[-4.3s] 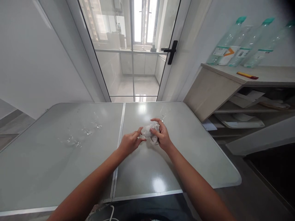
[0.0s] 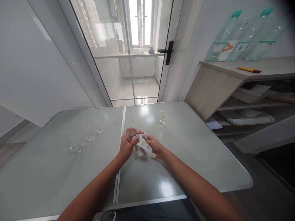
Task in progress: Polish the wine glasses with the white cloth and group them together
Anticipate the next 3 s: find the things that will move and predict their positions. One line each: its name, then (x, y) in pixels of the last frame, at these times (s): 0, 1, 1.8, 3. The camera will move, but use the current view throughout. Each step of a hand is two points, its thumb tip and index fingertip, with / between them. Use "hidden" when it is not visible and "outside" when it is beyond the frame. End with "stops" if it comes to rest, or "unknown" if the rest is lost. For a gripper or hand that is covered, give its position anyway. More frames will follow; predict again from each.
white cloth: hidden (145, 155) (145, 160) (152, 139)
clear wine glass: (133, 136) (134, 139) (133, 135) (155, 116)
left hand: (138, 138)/(136, 132) (139, 146)/(138, 135) (140, 136)/(133, 128) (138, 132)/(134, 126)

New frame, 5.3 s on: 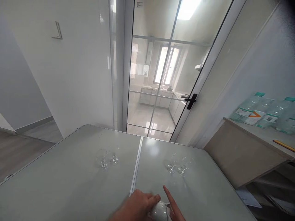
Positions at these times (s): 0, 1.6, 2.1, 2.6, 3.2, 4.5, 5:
white cloth: (159, 212) outside (165, 215) (152, 188) (154, 185) (163, 189) (173, 177)
clear wine glass: (157, 212) outside (160, 211) (150, 186) (150, 186) (158, 191) (147, 178)
right hand: (163, 219)/(157, 187) (171, 218)/(165, 196) (170, 201)/(162, 187) (156, 194)/(149, 182) (160, 186)/(154, 176) (167, 186)/(162, 180) (182, 177)/(179, 175)

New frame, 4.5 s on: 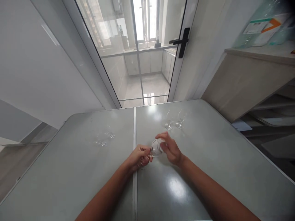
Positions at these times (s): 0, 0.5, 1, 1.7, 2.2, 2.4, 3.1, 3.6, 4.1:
white cloth: (158, 147) (167, 134) (150, 145) (157, 146) (160, 147) (157, 145) (159, 146) (157, 148) (153, 148)
clear wine glass: (154, 149) (141, 143) (149, 142) (157, 142) (158, 144) (158, 143) (161, 141) (156, 145) (145, 147)
left hand: (152, 149)/(153, 161) (143, 146)/(144, 138) (147, 146)/(149, 147) (157, 159)/(154, 159) (155, 155)/(151, 159) (155, 155)/(151, 157) (153, 149)/(157, 145) (147, 150)/(153, 137) (151, 153)/(148, 138)
right hand: (162, 143)/(157, 140) (176, 130)/(173, 130) (154, 145)/(153, 134) (158, 149)/(155, 133) (162, 150)/(158, 135) (154, 154)/(156, 135) (157, 149)/(158, 133) (148, 150)/(151, 148) (146, 152)/(147, 147)

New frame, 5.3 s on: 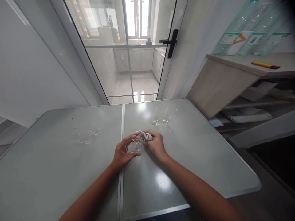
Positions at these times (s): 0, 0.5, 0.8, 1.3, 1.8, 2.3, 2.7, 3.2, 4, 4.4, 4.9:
white cloth: (146, 136) (146, 135) (143, 146) (138, 153) (146, 142) (146, 139) (137, 150) (138, 151) (137, 141) (143, 131) (137, 144)
clear wine glass: (134, 145) (136, 147) (128, 139) (132, 133) (145, 119) stops
clear wine glass: (83, 138) (83, 138) (83, 138) (83, 138) (83, 138) (83, 138) (83, 138) (82, 137) (116, 134) (130, 137) (135, 144)
left hand: (140, 154)/(135, 137) (141, 156)/(138, 139) (134, 143)/(125, 129) (135, 141)/(127, 130) (136, 141)/(125, 129) (134, 139)/(126, 131) (108, 134)/(105, 130) (96, 131)/(93, 128) (102, 129)/(112, 127) (129, 143)/(127, 129) (132, 150)/(135, 139)
right hand: (143, 137)/(141, 134) (143, 135)/(144, 136) (141, 143)/(139, 142) (140, 156)/(134, 143) (146, 142)/(144, 129) (147, 138)/(145, 127) (135, 150)/(133, 145) (135, 148)/(135, 149) (145, 134)/(139, 134) (149, 128)/(145, 127) (139, 143)/(135, 132)

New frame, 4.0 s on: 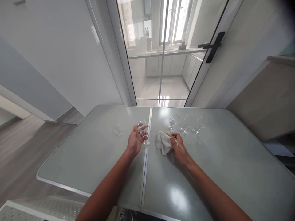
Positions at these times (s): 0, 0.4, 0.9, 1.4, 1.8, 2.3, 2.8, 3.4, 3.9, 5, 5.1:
white cloth: (164, 142) (170, 134) (164, 145) (160, 153) (167, 144) (169, 147) (168, 143) (167, 143) (169, 142) (175, 136) (169, 138)
clear wine glass: (143, 131) (156, 137) (160, 145) (154, 153) (162, 145) (165, 148) (164, 144) (162, 144) (164, 143) (157, 135) (159, 137)
left hand: (136, 124)/(142, 124) (156, 142)/(155, 129) (158, 149)/(162, 140) (156, 149)/(153, 156) (164, 151)/(163, 145) (165, 153)/(165, 143) (164, 151)/(163, 141) (165, 150)/(163, 142) (164, 151)/(164, 139) (157, 138)/(156, 131) (157, 137)/(158, 133)
right hand: (173, 137)/(165, 136) (179, 132)/(173, 131) (167, 145)/(163, 133) (165, 155)/(157, 144) (171, 139)/(166, 131) (171, 136)/(168, 134) (172, 137)/(168, 135) (172, 138)/(168, 134) (172, 136)/(169, 134) (181, 136)/(177, 132) (176, 136)/(170, 134)

